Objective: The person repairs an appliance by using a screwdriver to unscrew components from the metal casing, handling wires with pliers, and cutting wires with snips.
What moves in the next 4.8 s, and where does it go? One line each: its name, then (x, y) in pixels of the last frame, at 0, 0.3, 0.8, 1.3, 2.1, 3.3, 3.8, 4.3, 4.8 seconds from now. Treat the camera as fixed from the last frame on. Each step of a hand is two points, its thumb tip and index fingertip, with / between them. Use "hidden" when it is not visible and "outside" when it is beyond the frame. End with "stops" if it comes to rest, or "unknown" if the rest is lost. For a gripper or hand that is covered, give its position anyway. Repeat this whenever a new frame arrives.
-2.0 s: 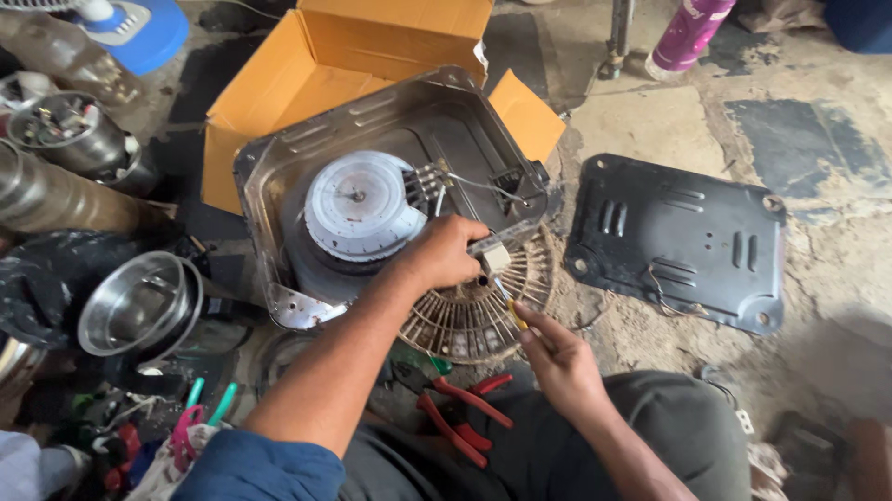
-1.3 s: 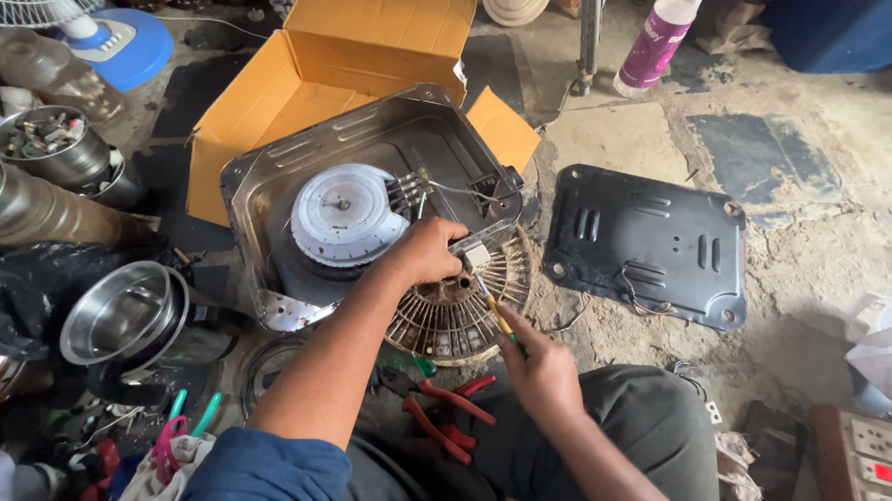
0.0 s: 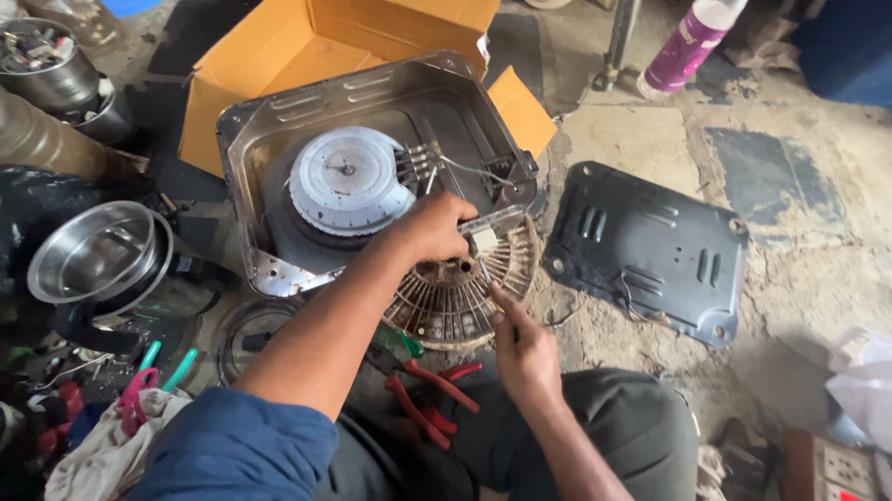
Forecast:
metal cooktop casing with round heating plate: (374, 174) (371, 174) (380, 164) (379, 170) (376, 169) (387, 171) (390, 174) (386, 170) (394, 172)
green and yellow screwdriver: (499, 303) (500, 310) (520, 294) (468, 263) (494, 271) (491, 267) (494, 269) (512, 280) (519, 239)
thin grey wire: (431, 181) (431, 181) (431, 181) (431, 184) (434, 187) (447, 182) (450, 186) (445, 184) (455, 186)
left hand: (465, 250)/(476, 229) (463, 256)/(470, 233) (398, 186)/(392, 174) (426, 211)/(425, 196) (439, 207)/(435, 205) (456, 210)/(442, 215) (458, 213)/(444, 213) (447, 227)/(439, 222) (470, 226)/(454, 223)
right hand: (499, 320)/(498, 289) (502, 313)/(494, 286) (504, 309)/(506, 296) (459, 282)/(470, 235) (469, 253)/(492, 242) (472, 247)/(481, 244) (471, 250)/(478, 246) (482, 266)/(504, 245) (478, 247)/(508, 252)

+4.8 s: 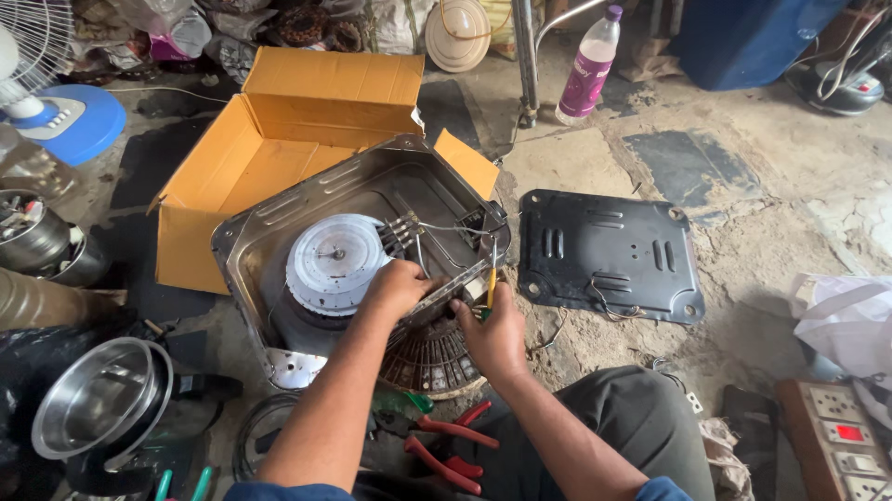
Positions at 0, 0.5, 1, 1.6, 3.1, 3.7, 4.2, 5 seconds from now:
metal cooktop casing with round heating plate: (361, 256) (367, 257) (367, 258) (377, 261) (309, 293) stops
green and yellow screwdriver: (491, 289) (497, 290) (498, 289) (504, 294) (455, 392) stops
large red-handled pliers: (436, 441) (436, 441) (436, 441) (436, 441) (436, 441) (436, 441) (438, 440) (522, 412)
thin grey wire: (420, 252) (420, 259) (424, 257) (421, 257) (453, 283) (444, 286) (431, 282) (446, 271)
left hand: (443, 286)/(427, 287) (435, 295)/(426, 293) (446, 290)/(437, 293) (436, 284)/(429, 293) (423, 306)/(420, 296) (445, 297)/(452, 283) (438, 283)/(437, 280) (454, 276)/(455, 267)
right hand: (455, 306)/(484, 303) (457, 310)/(488, 300) (463, 307)/(490, 300) (476, 313)/(493, 295) (498, 306)/(499, 282) (470, 292)/(471, 286) (466, 471)/(467, 450) (528, 488)/(516, 461)

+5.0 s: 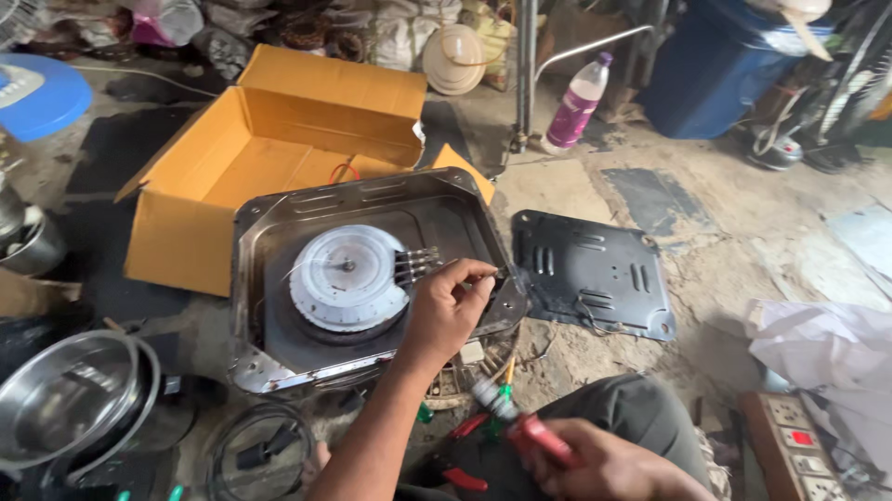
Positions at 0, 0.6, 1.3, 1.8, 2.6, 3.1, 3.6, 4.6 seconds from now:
large red-handled pliers: (527, 424) (563, 326) (579, 367) (577, 365) (557, 329) (551, 328) (554, 334) (579, 356)
thin grey wire: (482, 277) (505, 279) (506, 285) (506, 288) (500, 284) stops
left hand: (492, 282)/(492, 273) (516, 282)/(521, 273) (516, 283)/(524, 277) (518, 290)/(523, 285) (510, 280)/(515, 278) (511, 284)/(515, 283) (521, 288)/(517, 284) (515, 284)/(514, 277)
right hand: (551, 493)/(534, 468) (564, 381)/(554, 356) (594, 426)/(558, 384) (597, 415)/(585, 393) (557, 378)/(542, 341) (555, 371)/(551, 355) (551, 371)/(544, 343) (569, 404)/(567, 371)

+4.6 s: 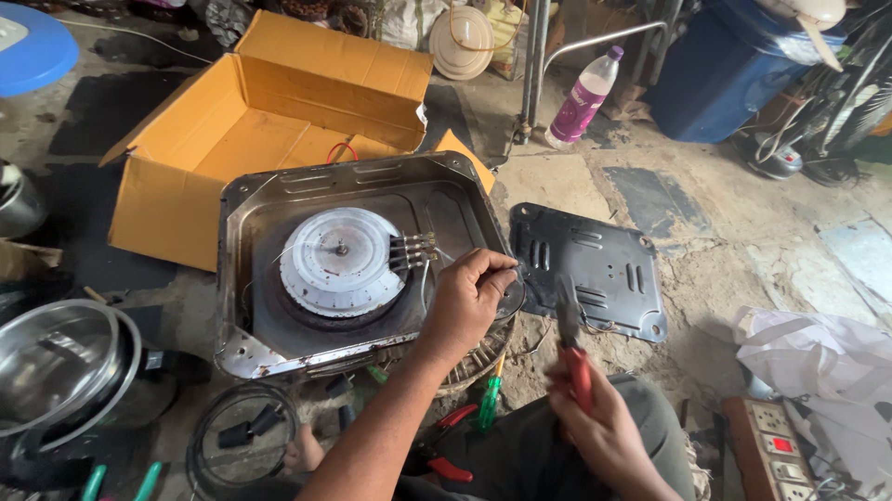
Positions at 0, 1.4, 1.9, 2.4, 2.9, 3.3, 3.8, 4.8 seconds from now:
large red-handled pliers: (573, 351) (505, 498) stops
thin grey wire: (498, 270) (423, 262) (429, 265) (431, 259) (441, 242) (447, 246) (443, 254) (449, 264)
left hand: (514, 274)/(513, 267) (446, 301)/(423, 318) (437, 318)/(424, 324) (420, 313)/(413, 309) (428, 288)/(424, 280) (429, 306)/(421, 309) (425, 319)/(438, 298) (441, 317)/(443, 298)
right hand: (559, 398)/(560, 365) (443, 303)/(440, 292) (442, 312)/(431, 300) (433, 301)/(437, 291) (432, 287)/(434, 272) (436, 290)/(433, 274) (446, 293)/(449, 276) (460, 298)/(455, 288)

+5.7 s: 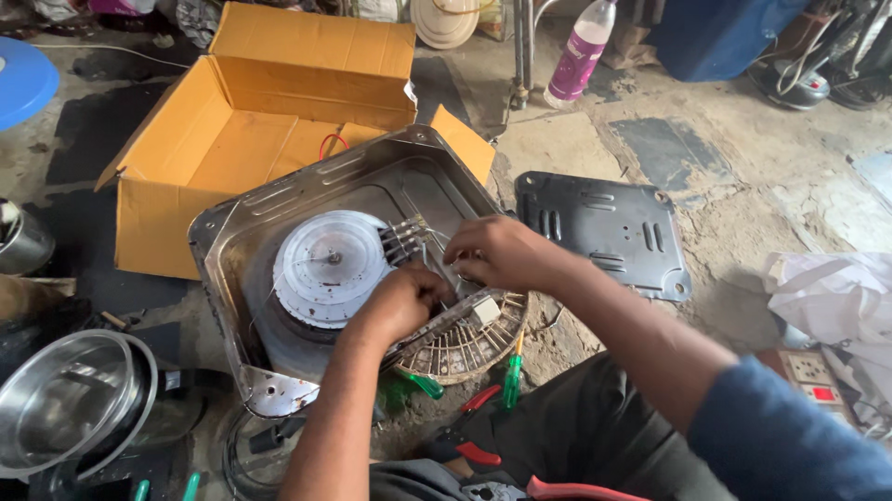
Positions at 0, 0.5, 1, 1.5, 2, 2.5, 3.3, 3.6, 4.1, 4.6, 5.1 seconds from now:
metal cooktop casing with round heating plate: (355, 264) (370, 264) (348, 282) (355, 269) (355, 273) (350, 274) (352, 270) (354, 268) (356, 269) (350, 268) (341, 271)
left hand: (436, 304)/(449, 299) (442, 326)/(432, 322) (454, 325)/(442, 318) (437, 268)/(462, 243) (446, 252)/(465, 244) (441, 256)/(459, 249) (440, 261)/(460, 258) (445, 268)/(458, 269) (437, 275)/(457, 268) (425, 285)/(447, 275) (427, 285)/(453, 278)
right hand: (460, 267)/(452, 258) (495, 349)/(499, 332) (481, 311)/(484, 289) (485, 295)/(485, 288) (482, 300)/(484, 289) (479, 295)/(479, 292) (478, 301)/(480, 298) (481, 306)/(482, 303) (486, 315)/(488, 308) (479, 314)/(498, 280) (475, 319)/(475, 295)

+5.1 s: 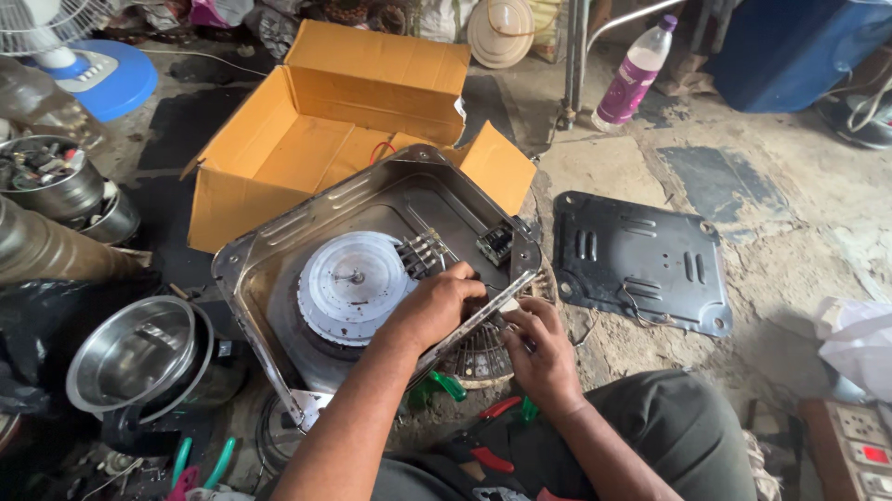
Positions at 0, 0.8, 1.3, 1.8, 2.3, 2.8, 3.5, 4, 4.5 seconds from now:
green and yellow screwdriver: (530, 406) (530, 406) (530, 406) (565, 341) (597, 368) (611, 382) (586, 377) (596, 374) (597, 375)
left hand: (460, 297)/(486, 292) (467, 294)/(478, 283) (459, 278)/(471, 266) (496, 300)/(496, 278) (490, 314)/(487, 293) (492, 312)/(490, 290) (492, 313)/(489, 301) (501, 331)/(485, 295) (507, 326)/(485, 301)
right hand: (503, 335)/(505, 312) (499, 329)/(493, 315) (538, 387)/(544, 372) (543, 357)/(548, 341) (573, 389)/(565, 361) (575, 392)/(566, 362) (569, 384)/(553, 363) (570, 381)/(553, 360) (572, 374)/(549, 362)

